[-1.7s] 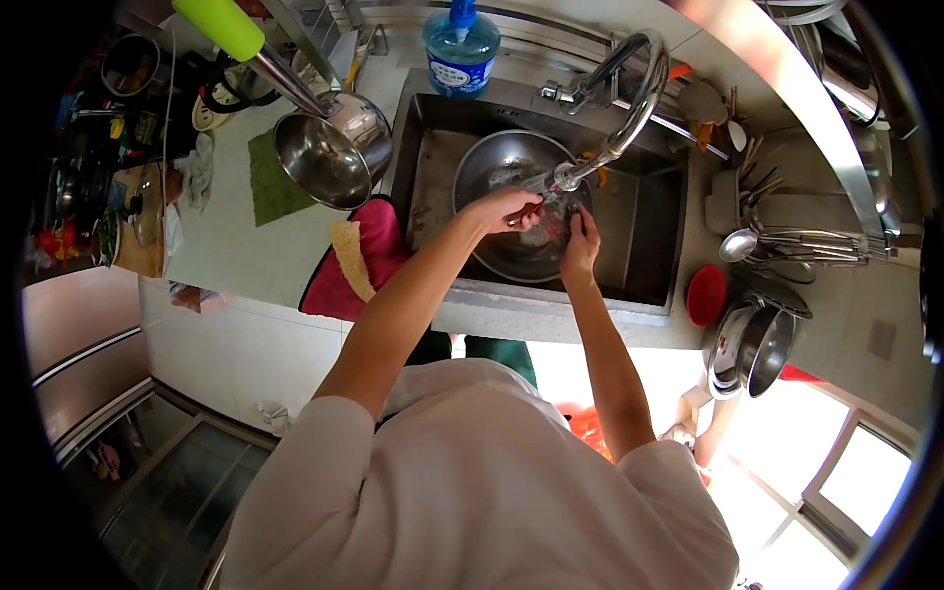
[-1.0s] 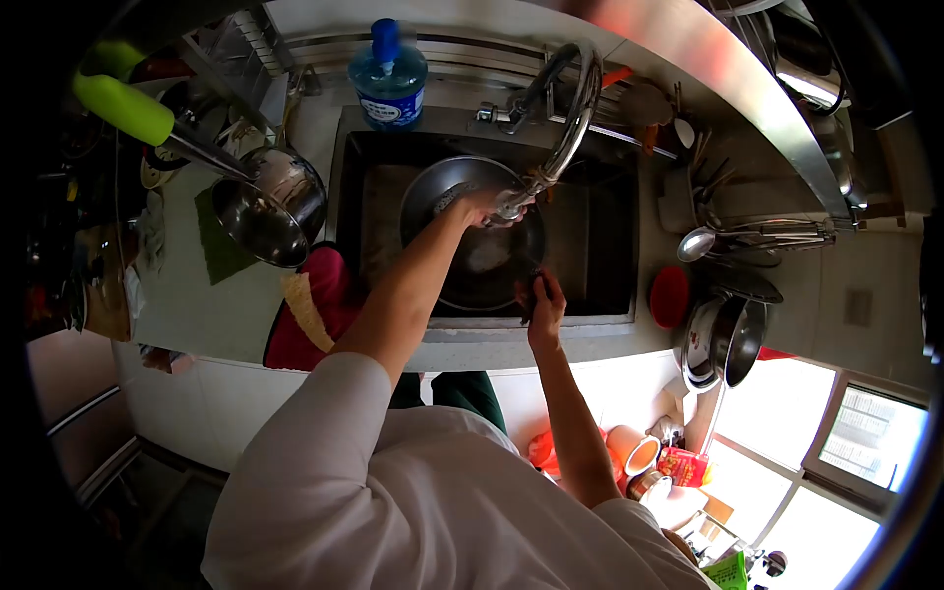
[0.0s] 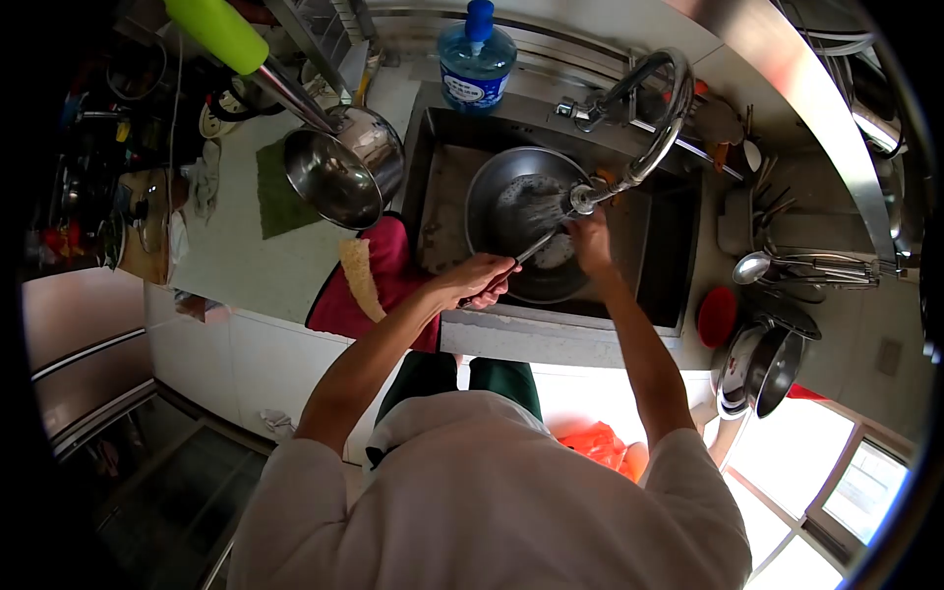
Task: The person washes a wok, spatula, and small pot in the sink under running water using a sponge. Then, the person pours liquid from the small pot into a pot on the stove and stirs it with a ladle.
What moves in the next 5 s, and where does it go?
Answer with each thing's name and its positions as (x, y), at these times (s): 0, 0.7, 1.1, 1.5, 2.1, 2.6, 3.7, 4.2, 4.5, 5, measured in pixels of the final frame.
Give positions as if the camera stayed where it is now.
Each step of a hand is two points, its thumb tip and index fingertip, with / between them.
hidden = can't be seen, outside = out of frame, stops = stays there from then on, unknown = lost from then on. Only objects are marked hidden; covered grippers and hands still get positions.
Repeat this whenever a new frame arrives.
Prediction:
metal spatula with dark red handle: (534, 248) (509, 255) (512, 230) (578, 206) (567, 206) (342, 241) (300, 237) stops
steel wool scrubber: (575, 224) (608, 236) (621, 260) (621, 269) (612, 280) (584, 247) (569, 197) (531, 284) (534, 151) (550, 261)
left hand: (514, 258)/(522, 274) (470, 278)/(480, 288) (479, 258)/(484, 240) (539, 227)/(544, 210) (531, 231)/(538, 212) (331, 279)/(324, 257) (459, 281)/(445, 276) stops
right hand: (575, 214)/(580, 200) (607, 234)/(612, 225) (622, 259)/(629, 252) (619, 268)/(627, 264) (613, 277)/(622, 270) (580, 243)/(586, 234) (577, 201)/(565, 185) (536, 280)/(529, 275) (529, 153)/(531, 161) (553, 262)/(542, 253)

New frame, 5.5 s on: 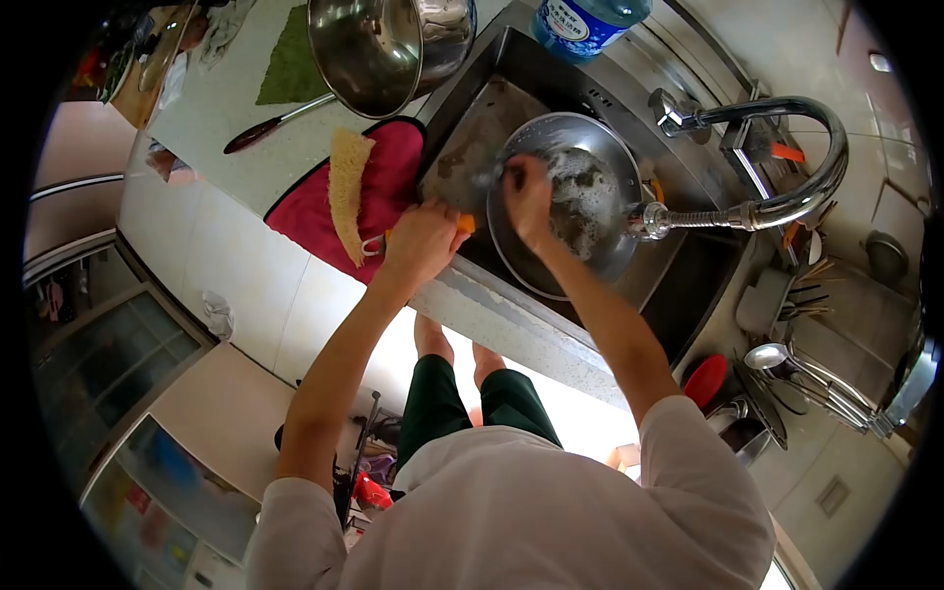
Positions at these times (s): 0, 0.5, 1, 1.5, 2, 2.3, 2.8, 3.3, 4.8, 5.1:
wok with orange handle: (566, 206) (564, 204) (564, 204) (564, 206) (565, 206) (565, 206) (566, 212) (556, 220) (613, 246) (581, 207)
steel wool scrubber: (509, 174) (513, 238) (591, 234) (611, 236) (620, 213) (626, 198) (597, 242) (673, 328) (718, 375) hidden
left hand: (464, 235)/(450, 220) (464, 234)/(449, 223) (464, 235)/(449, 221) (463, 234)/(449, 221) (463, 235)/(450, 221) (458, 233)/(447, 220) (463, 264)/(451, 244) (464, 336)/(441, 308) (529, 343)/(528, 338) (476, 282)/(480, 296)
right hand: (509, 172)/(513, 161) (518, 242)/(512, 221) (588, 234)/(587, 224) (599, 238)/(597, 229) (627, 198)/(626, 191) (611, 207)/(612, 196) (593, 250)/(598, 237) (673, 332)/(678, 326) (721, 381)/(726, 373) (706, 302)/(723, 272)

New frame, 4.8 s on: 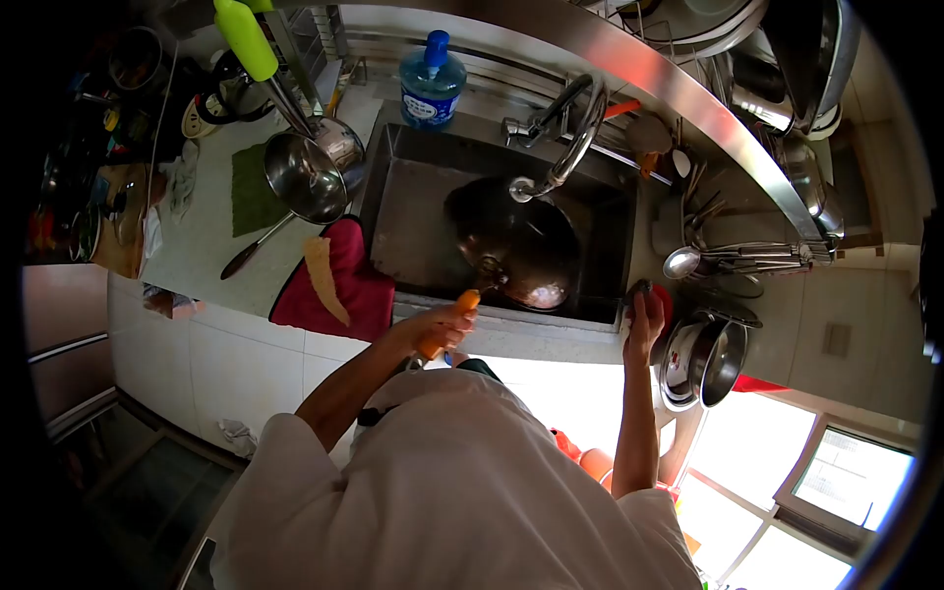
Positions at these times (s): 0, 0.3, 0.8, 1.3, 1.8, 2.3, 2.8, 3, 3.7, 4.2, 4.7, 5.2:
wok with orange handle: (513, 243) (479, 227) (471, 219) (471, 220) (467, 230) (465, 231) (472, 245) (475, 242) (490, 238) (503, 229) (470, 237) (471, 243)
steel wool scrubber: (637, 294) hidden hidden hidden hidden hidden hidden hidden hidden hidden hidden (551, 240)
chrome faucet with flexible spout: (586, 133) (586, 133) (586, 133) (585, 135) (589, 140) (587, 141) (594, 134) (591, 136) (590, 133) (601, 142) (618, 142) (601, 148)
left hand: (469, 322)/(468, 319) (424, 301)/(431, 309) (417, 287)/(428, 302) (418, 288)/(424, 300) (410, 294)/(417, 304) (412, 293)/(416, 304) (427, 317)/(422, 319) (428, 315)/(422, 318) (442, 303)/(447, 311) (460, 308)/(452, 310) (416, 332)/(409, 323) (412, 323)/(406, 304)
right hand: (640, 296)/(644, 289) (594, 247)/(598, 221) (520, 156)/(508, 141) (505, 191)/(509, 173) (526, 216)/(529, 211) (516, 211)/(513, 204) (539, 202)/(560, 211) (528, 208)/(536, 207) (528, 202)/(536, 201) (569, 203)/(581, 207) (597, 216)/(609, 217) (537, 218)/(536, 217)

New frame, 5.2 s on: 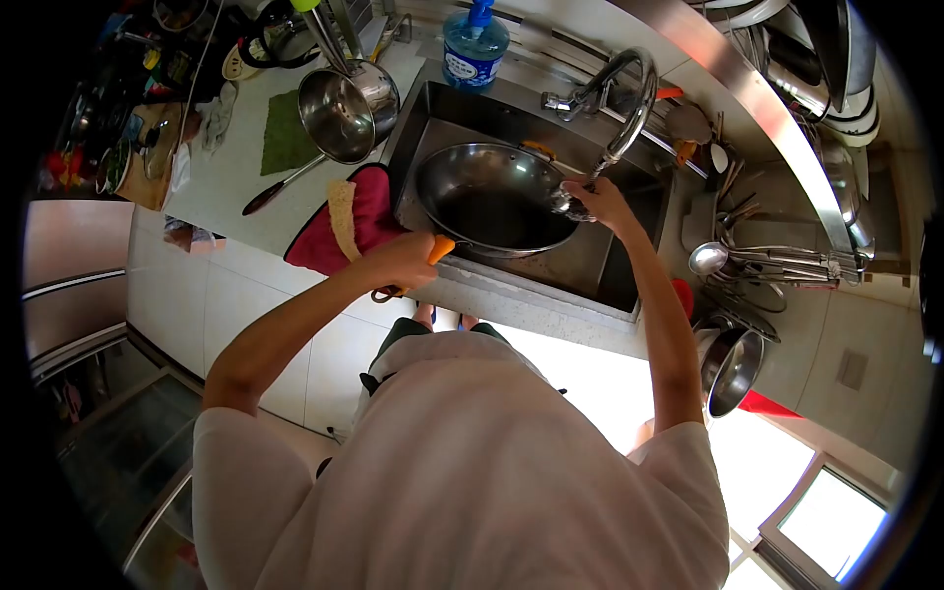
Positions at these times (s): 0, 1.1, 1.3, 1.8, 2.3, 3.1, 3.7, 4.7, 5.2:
wok with orange handle: (496, 199) (481, 193) (479, 188) (483, 186) (481, 188) (488, 188) (484, 189) (463, 189) (456, 184)
steel wool scrubber: (578, 209) (579, 196) (544, 186) (533, 156) (569, 209) (549, 169) (566, 188) (516, 196) (499, 199)
chrome faucet with flexible spout: (637, 118) (642, 117) (637, 114) (625, 106) (622, 108) (617, 102) stops
left hand: (424, 272)/(422, 253) (442, 276)/(430, 267) (439, 261)/(434, 267) (442, 265)/(432, 267) (437, 267)/(428, 267) (447, 266)/(436, 268) (442, 269)/(433, 270) (414, 258)/(412, 258) (413, 260)/(412, 262)
right hand: (566, 185)/(566, 186) (562, 199)/(556, 171) (534, 168)/(535, 151) (524, 146)/(534, 127) (546, 191)/(559, 182) (538, 160)/(556, 145) (556, 190)/(548, 151) (549, 153)/(546, 133) (500, 193)/(508, 184)

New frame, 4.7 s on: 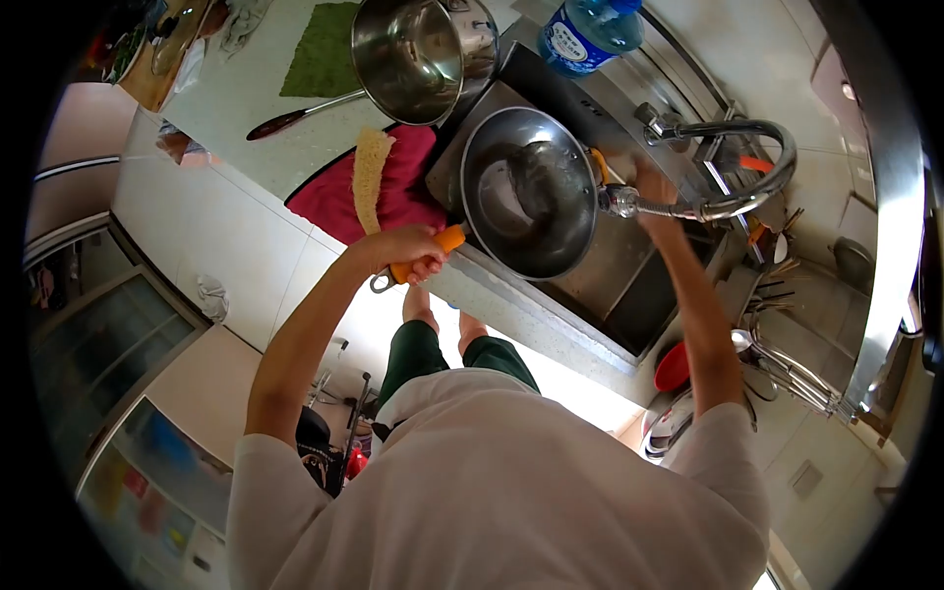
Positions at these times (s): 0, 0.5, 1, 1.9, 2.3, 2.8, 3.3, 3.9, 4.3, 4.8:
wok with orange handle: (529, 193) (523, 186) (522, 185) (522, 188) (524, 187) (526, 186) (528, 186) (534, 188) (558, 185) (555, 156)
steel wool scrubber: (569, 203) (545, 195) (520, 161) (520, 223) (505, 220) (500, 239) (503, 235) (500, 154) (532, 263) (623, 291)
left hand: (447, 258)/(444, 255) (446, 260)/(443, 259) (442, 260)/(438, 256) (444, 260)/(438, 257) (446, 263)/(439, 259) (446, 259)/(440, 257) (451, 245)/(461, 255) (469, 249)/(478, 259) (514, 294)/(504, 284) (451, 267)/(444, 244)
right hand: (628, 178)/(632, 156) (549, 190)/(559, 182) (505, 175)/(508, 167) (525, 225)/(525, 219) (508, 221)/(504, 210) (500, 244)/(491, 227) (512, 243)/(498, 224) (492, 177)/(494, 153) (547, 263)/(536, 251) (629, 300)/(631, 286)

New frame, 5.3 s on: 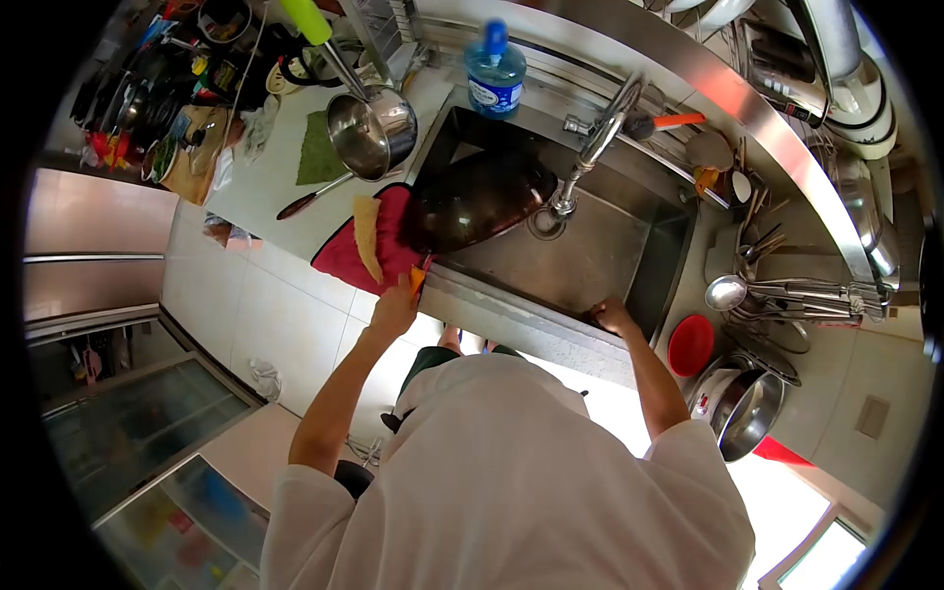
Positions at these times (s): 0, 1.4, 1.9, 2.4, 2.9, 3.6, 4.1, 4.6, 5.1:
left hand: (416, 294)/(403, 283) (365, 282)/(373, 269) (288, 286)/(294, 286) (197, 268)/(204, 266) (177, 286)/(181, 288) unknown
right hand: (602, 311)/(594, 304) (425, 294)/(417, 282) (360, 241)/(359, 246) (255, 149)/(252, 128) (275, 140)/(280, 128) (124, 170)/(122, 163) (111, 143)/(111, 139) (111, 135)/(115, 120) (105, 135)/(108, 127)

